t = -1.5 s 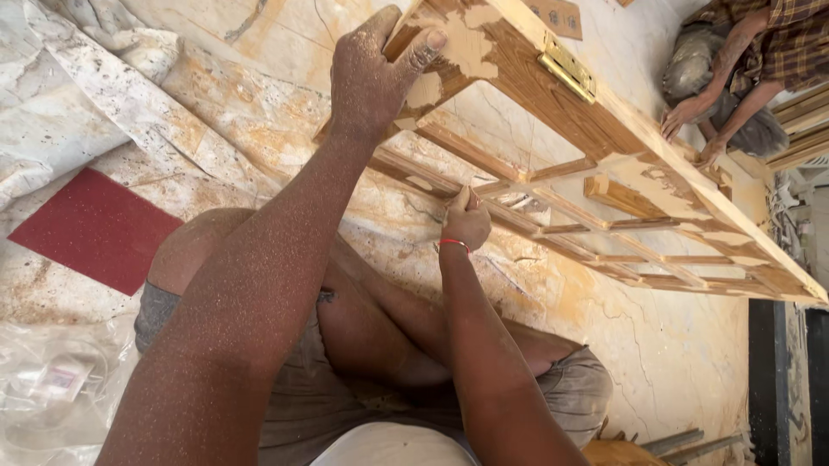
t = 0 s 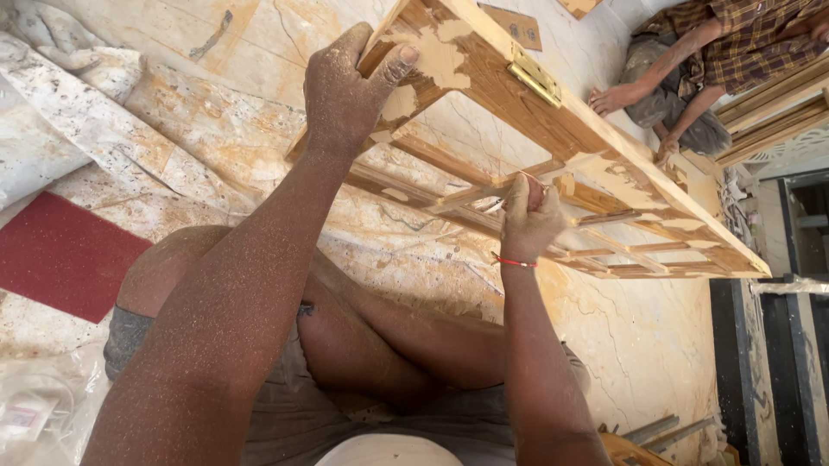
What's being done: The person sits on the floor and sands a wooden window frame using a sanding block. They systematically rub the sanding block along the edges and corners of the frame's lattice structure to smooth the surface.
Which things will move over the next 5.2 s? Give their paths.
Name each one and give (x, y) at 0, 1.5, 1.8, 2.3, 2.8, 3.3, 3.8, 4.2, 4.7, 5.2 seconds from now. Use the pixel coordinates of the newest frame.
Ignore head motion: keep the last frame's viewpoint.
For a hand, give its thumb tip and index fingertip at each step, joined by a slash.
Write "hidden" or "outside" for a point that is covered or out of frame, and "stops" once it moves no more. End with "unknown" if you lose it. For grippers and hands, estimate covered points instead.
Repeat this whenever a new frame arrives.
small red sandpaper block: (534, 192) hidden (555, 159) (555, 158) hidden hidden hidden hidden hidden hidden
right hand: (511, 177)/(517, 195) (516, 184)/(512, 167) (537, 190)/(527, 159) (534, 198)/(525, 170) (530, 197)/(521, 169) (539, 204)/(514, 167) (525, 203)/(514, 173) (534, 199)/(514, 175) (502, 193)/(490, 166) (469, 195)/(450, 152)

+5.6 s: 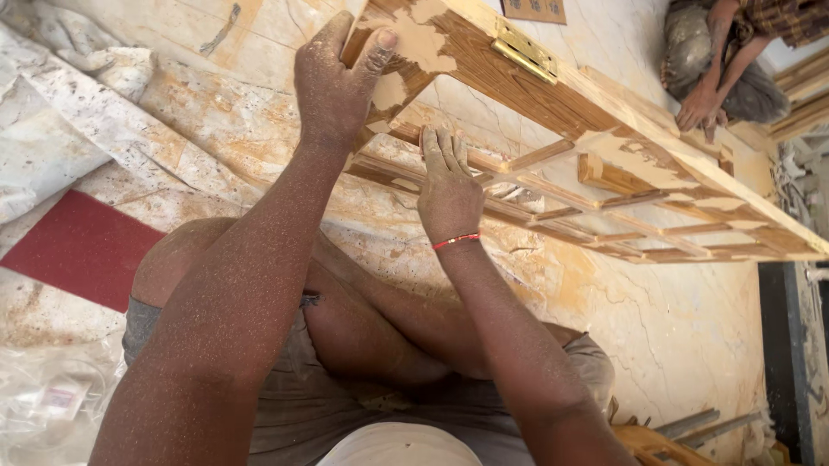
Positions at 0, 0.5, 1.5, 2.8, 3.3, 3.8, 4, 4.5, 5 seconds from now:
wooden lattice window frame: (565, 173) (559, 182) (566, 173) (562, 180) (562, 176) (562, 175) (556, 180) (561, 180) (548, 179)
small red sandpaper block: (426, 137) (488, 167) (492, 163) hidden hidden hidden hidden hidden (502, 169)
right hand: (453, 173)/(437, 134) (481, 184)/(486, 152) (492, 182)/(496, 157) (466, 186)/(440, 143) (416, 155)/(406, 115) (416, 168)/(400, 127) (443, 178)/(418, 143) (415, 172)/(403, 133) (501, 170)/(499, 166)

